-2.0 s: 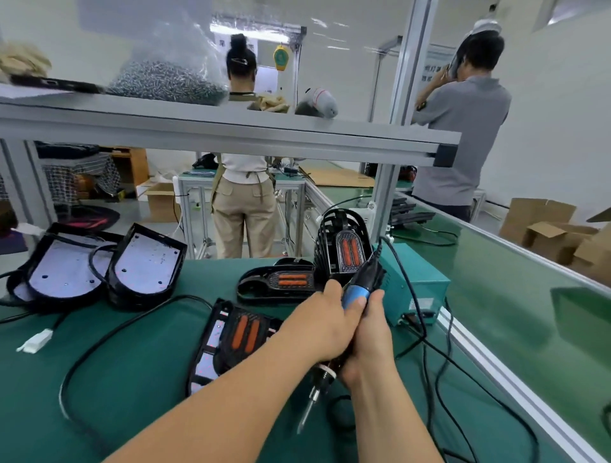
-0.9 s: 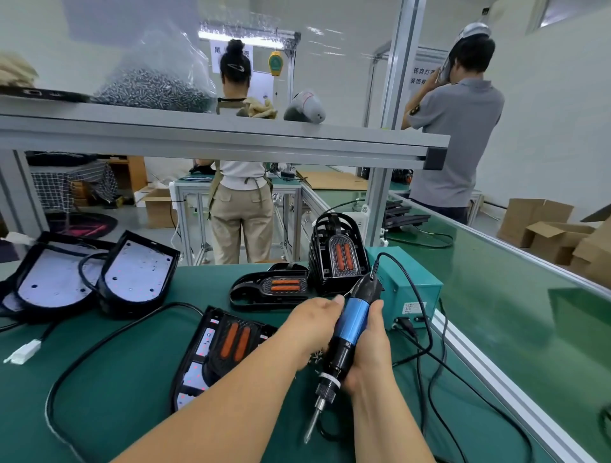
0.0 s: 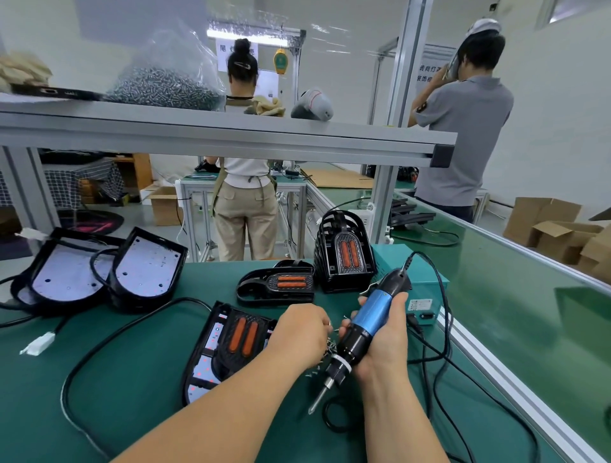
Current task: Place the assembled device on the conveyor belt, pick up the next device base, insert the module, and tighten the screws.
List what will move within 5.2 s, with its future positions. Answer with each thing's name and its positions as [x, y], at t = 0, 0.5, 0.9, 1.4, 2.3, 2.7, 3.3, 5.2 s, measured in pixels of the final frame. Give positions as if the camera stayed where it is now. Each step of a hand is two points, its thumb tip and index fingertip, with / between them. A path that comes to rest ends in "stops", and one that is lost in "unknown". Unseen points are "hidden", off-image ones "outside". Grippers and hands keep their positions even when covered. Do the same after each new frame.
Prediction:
blue and black electric screwdriver: [368, 323] [394, 325] [408, 324] [419, 324] [411, 320] [411, 320] [412, 318] [390, 278]
black device base with orange-striped module: [230, 350] [230, 350] [230, 350] [230, 350] [230, 350] [230, 350] [230, 350] [242, 360]
left hand: [320, 324]/[328, 332] [307, 318]/[315, 314] [316, 367]/[311, 364] [319, 327]/[319, 328] [310, 345]/[314, 327] [310, 348]/[311, 327] [325, 342]/[309, 326] [255, 354]/[233, 324]
right hand: [398, 288]/[358, 301] [413, 290]/[398, 301] [433, 296]/[415, 294] [446, 297]/[433, 299] [437, 291]/[421, 293] [437, 290]/[421, 292] [439, 286]/[425, 288] [379, 255]/[385, 251]

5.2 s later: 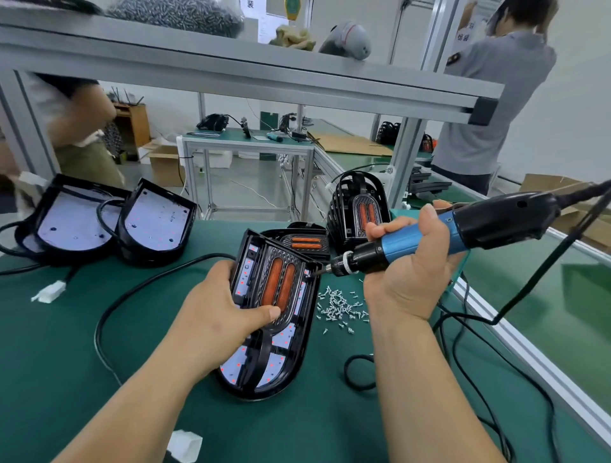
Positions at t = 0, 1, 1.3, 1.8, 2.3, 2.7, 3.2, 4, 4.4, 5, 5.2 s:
blue and black electric screwdriver: [425, 239] [357, 236] [356, 236] [355, 237] [356, 239] [359, 242] [414, 280] [424, 307] [423, 305] stops
black device base with orange-striped module: [269, 315] [243, 325] [241, 325] [239, 325] [238, 325] [238, 325] [241, 327] [254, 326] stops
left hand: [276, 311]/[253, 279] [261, 313]/[244, 308] [265, 312]/[246, 305] [265, 310]/[247, 303] [265, 311]/[247, 304] [265, 311]/[246, 304] [263, 297]/[214, 282] [313, 324]/[322, 324] [328, 299]/[334, 306] [330, 294]/[324, 284] [331, 297]/[325, 286]
right hand: [416, 213]/[421, 210] [343, 216]/[356, 219] [343, 213]/[354, 219] [343, 212]/[352, 221] [345, 213]/[354, 223] [350, 217]/[359, 223] [431, 249]/[423, 261] [438, 276]/[428, 289] [437, 275]/[424, 286] stops

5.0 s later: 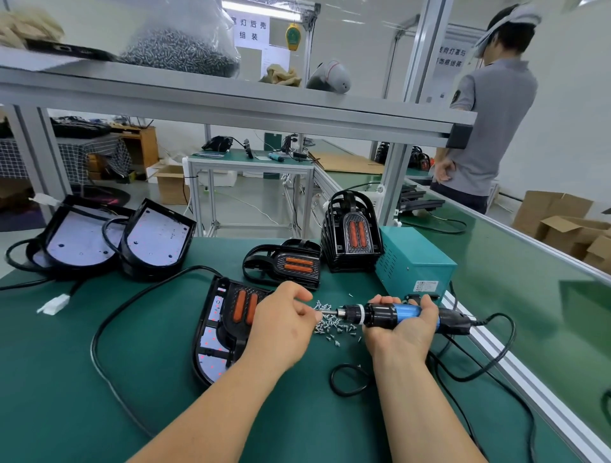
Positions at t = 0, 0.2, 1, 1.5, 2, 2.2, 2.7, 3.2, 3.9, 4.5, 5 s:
blue and black electric screwdriver: [406, 317] [406, 317] [405, 314] [408, 315] [408, 314] [408, 313] [404, 314] [405, 315] [390, 306] [361, 291] [349, 290]
left hand: [316, 307]/[310, 297] [317, 310]/[310, 299] [313, 318]/[311, 307] [313, 312]/[307, 303] [314, 312]/[307, 301] [312, 311]/[307, 302] [311, 310]/[311, 302] [265, 275]/[256, 258] [256, 377]/[244, 291] [267, 364]/[230, 280] [270, 366]/[226, 278]
right hand: [417, 287]/[404, 299] [418, 286]/[406, 298] [418, 284]/[406, 296] [422, 285]/[409, 296] [422, 285]/[409, 297] [422, 284]/[408, 295] [420, 284]/[405, 296] [422, 286]/[407, 297] [406, 275]/[395, 284] [358, 260]/[356, 263] [348, 262]/[350, 259]

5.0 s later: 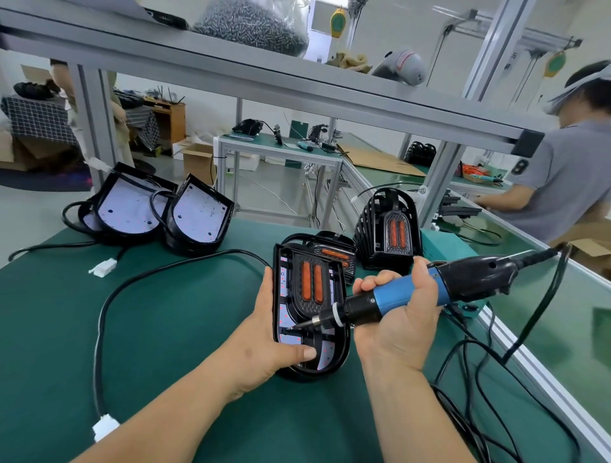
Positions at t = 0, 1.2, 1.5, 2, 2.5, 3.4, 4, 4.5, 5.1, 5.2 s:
blue and black electric screwdriver: [406, 291] [390, 279] [393, 282] [395, 282] [394, 280] [364, 268] [434, 282] [414, 287] stops
left hand: [317, 357]/[273, 263] [311, 347]/[293, 266] [312, 349]/[290, 264] [313, 349]/[289, 263] [313, 349]/[287, 263] [310, 346]/[295, 270] [303, 346]/[294, 262] [306, 349]/[283, 250] stops
right hand: [410, 263]/[407, 259] [390, 250]/[392, 250] [395, 252]/[394, 255] [397, 252]/[397, 256] [396, 252]/[397, 255] [355, 243]/[362, 239] [436, 250]/[437, 245] [412, 258]/[417, 258] [413, 258]/[415, 266] [413, 258]/[417, 265]

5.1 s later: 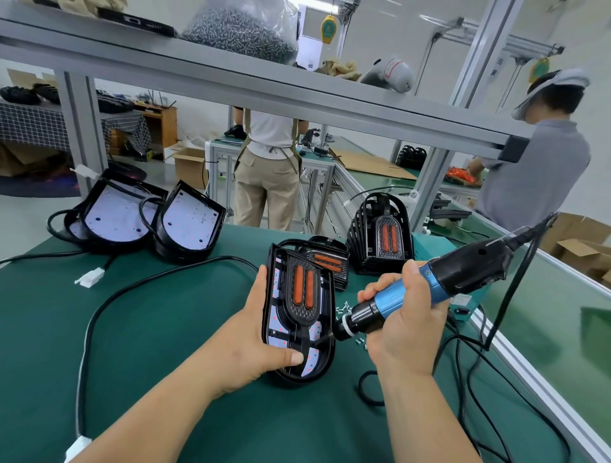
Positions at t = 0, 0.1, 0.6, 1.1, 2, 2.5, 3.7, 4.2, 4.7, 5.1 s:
blue and black electric screwdriver: [406, 293] [407, 293] [405, 292] [412, 291] [419, 310] [417, 310] [449, 320] [446, 316] [443, 313] [412, 261]
black device base with orange-striped module: [299, 314] [299, 313] [298, 313] [296, 333] [319, 349] [319, 349] [319, 349] [319, 349] [308, 342] [297, 339]
left hand: [298, 358]/[270, 259] [298, 358]/[270, 258] [299, 358]/[271, 257] [297, 369]/[294, 287] [355, 314]/[366, 310] [347, 313]/[359, 321] [348, 309]/[350, 308] [356, 321]/[373, 292] [292, 315]/[278, 308] [297, 328]/[295, 296]
right hand: [404, 264]/[406, 272] [404, 264]/[408, 271] [403, 263]/[405, 270] [412, 261]/[413, 265] [429, 275]/[419, 287] [428, 276]/[418, 289] [469, 291]/[447, 300] unknown

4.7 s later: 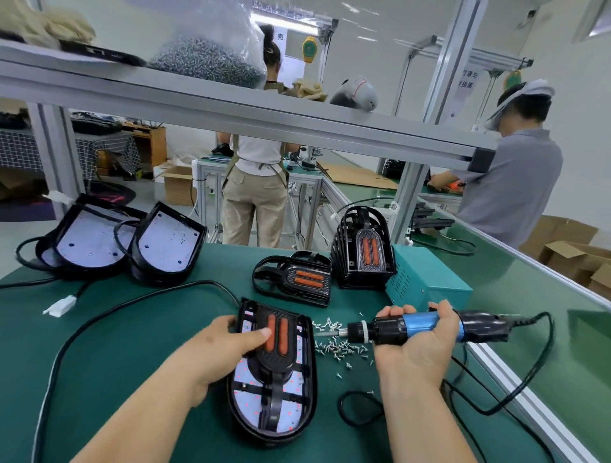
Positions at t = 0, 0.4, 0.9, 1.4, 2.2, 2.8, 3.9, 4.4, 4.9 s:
blue and black electric screwdriver: [420, 327] [384, 276] [349, 258] [349, 258] [345, 263] [344, 264] [346, 266] [370, 300] [363, 350]
black device base with orange-striped module: [273, 368] [267, 365] [269, 361] [274, 360] [279, 363] [280, 365] [284, 365] [254, 360] [260, 353]
left hand: [268, 336]/[257, 329] [273, 349]/[272, 316] [275, 345]/[277, 307] [278, 345]/[280, 310] [275, 349]/[277, 316] [274, 349]/[277, 317] [273, 349]/[276, 321] [243, 345]/[251, 328] [170, 295]/[147, 284]
right hand: [435, 301]/[427, 306] [385, 246]/[386, 253] [349, 228]/[360, 230] [348, 228]/[357, 231] [345, 234]/[351, 239] [344, 235]/[350, 241] [346, 235]/[353, 240] [389, 266]/[364, 283] [354, 336]/[360, 333]

